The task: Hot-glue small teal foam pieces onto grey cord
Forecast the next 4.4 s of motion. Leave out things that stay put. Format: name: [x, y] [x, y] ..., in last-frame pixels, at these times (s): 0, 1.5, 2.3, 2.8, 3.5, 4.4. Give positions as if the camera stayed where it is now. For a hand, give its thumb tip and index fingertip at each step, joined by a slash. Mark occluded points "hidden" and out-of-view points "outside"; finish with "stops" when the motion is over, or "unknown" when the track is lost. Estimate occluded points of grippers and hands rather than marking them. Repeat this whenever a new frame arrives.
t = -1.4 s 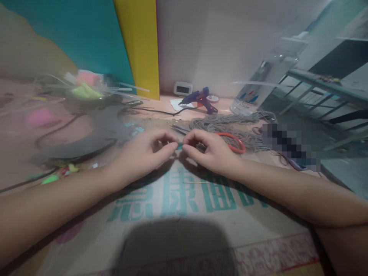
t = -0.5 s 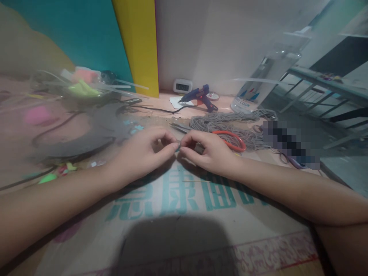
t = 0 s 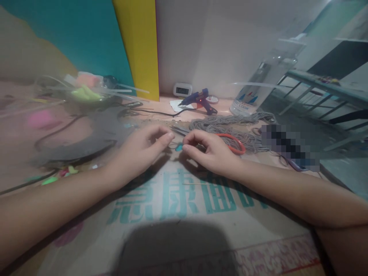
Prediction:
left hand: [175, 136]/[174, 142] [161, 125]/[161, 122] [182, 146]/[183, 146] [183, 153]/[176, 165] [179, 145]/[180, 147] [178, 141]/[182, 141]

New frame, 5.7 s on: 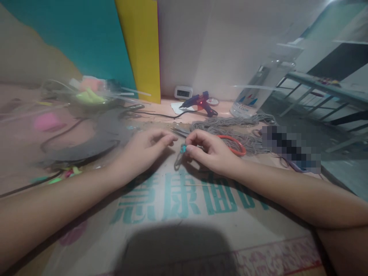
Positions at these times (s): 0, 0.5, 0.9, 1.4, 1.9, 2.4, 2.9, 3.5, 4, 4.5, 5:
grey cord with teal foam piece: [183, 150] [183, 147] [182, 148] [185, 146] [194, 135] [186, 142] [186, 143] [187, 146] [191, 145] [189, 144] [183, 145]
left hand: [175, 137]/[176, 145] [182, 148]/[179, 149] [180, 146]/[179, 151] [162, 125]/[160, 136] [170, 133]/[163, 136] [172, 135]/[175, 132] [181, 148]/[185, 144] [171, 133]/[168, 140] [155, 120]/[156, 133] [169, 129]/[164, 136] [181, 145]/[178, 150]
right hand: [186, 148]/[188, 149] [187, 147]/[189, 148] [186, 149]/[189, 150] [188, 146]/[191, 147] [195, 132]/[199, 135] [189, 139]/[192, 142] [188, 140]/[192, 142] [188, 144]/[191, 146] [192, 144]/[195, 145] [190, 143]/[193, 144] [185, 143]/[187, 145]

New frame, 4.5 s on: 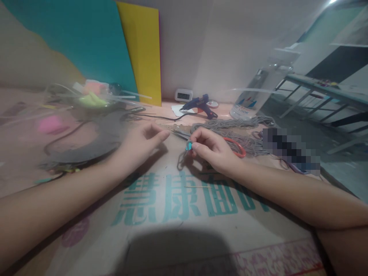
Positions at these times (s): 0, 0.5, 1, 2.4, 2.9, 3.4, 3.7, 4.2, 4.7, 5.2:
grey cord with teal foam piece: [189, 146] [183, 147] [181, 145] [180, 143] [182, 146] [186, 146] [183, 147] [183, 148] [182, 148] [180, 140]
left hand: [170, 131]/[165, 139] [182, 147]/[178, 152] [179, 147]/[174, 153] [179, 145]/[173, 151] [182, 151]/[177, 156] [179, 145]/[176, 155] [180, 144]/[178, 147] [179, 145]/[176, 154] [180, 148]/[176, 154] [175, 141]/[170, 148]
right hand: [190, 145]/[193, 146] [186, 145]/[188, 147] [192, 135]/[187, 137] [187, 140]/[185, 137] [184, 146]/[183, 147] [185, 146]/[189, 147] [184, 150]/[187, 150] [185, 147]/[188, 149] [185, 144]/[185, 144] [182, 154]/[176, 139]

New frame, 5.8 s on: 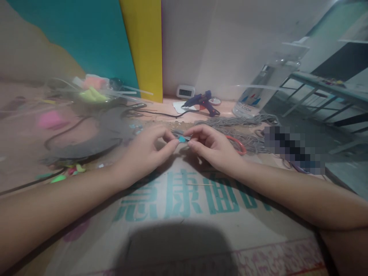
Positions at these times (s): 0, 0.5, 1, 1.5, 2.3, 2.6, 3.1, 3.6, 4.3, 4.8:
grey cord with teal foam piece: [182, 140] [184, 141] [186, 139] [185, 139] [184, 141] [184, 141] [183, 142] [183, 142] [185, 141] [189, 132]
left hand: [178, 141]/[173, 148] [181, 142]/[175, 149] [170, 127]/[175, 134] [173, 134]/[170, 132] [174, 135]/[173, 131] [173, 135]/[173, 132] [172, 138]/[171, 135] [168, 139]/[168, 139] [174, 137]/[176, 133] [175, 137]/[175, 136]
right hand: [187, 143]/[185, 136] [185, 140]/[189, 147] [187, 138]/[193, 146] [187, 138]/[192, 145] [186, 140]/[190, 147] [186, 140]/[190, 146] [185, 141]/[189, 147] [185, 142]/[189, 148] [186, 140]/[190, 147] [189, 132]/[193, 138]

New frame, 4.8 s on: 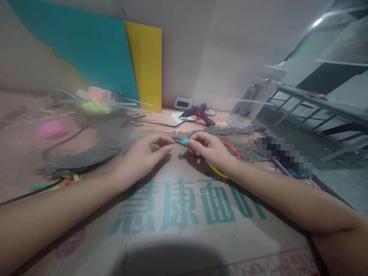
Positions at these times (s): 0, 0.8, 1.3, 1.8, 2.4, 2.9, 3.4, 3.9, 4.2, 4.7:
grey cord with teal foam piece: [186, 142] [181, 154] [179, 152] [180, 152] [176, 146] [174, 141] stops
blue hot glue gun: [197, 112] [197, 112] [197, 112] [196, 112] [223, 110] [221, 143] [223, 143] [216, 153] [212, 159] [216, 157]
left hand: [173, 146]/[173, 145] [179, 152]/[175, 158] [178, 149]/[172, 158] [177, 150]/[172, 157] [173, 144]/[169, 153] [171, 140]/[166, 150] stops
right hand: [186, 142]/[190, 148] [183, 154]/[185, 158] [205, 121]/[210, 132] [201, 124]/[201, 117] [212, 119]/[210, 119] [208, 152]/[205, 153] [204, 154]/[204, 156] unknown

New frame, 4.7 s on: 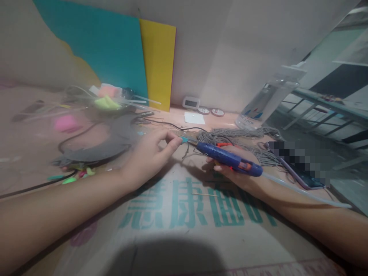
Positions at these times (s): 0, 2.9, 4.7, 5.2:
right hand: [209, 165]/[211, 161] [209, 165]/[216, 163] stops

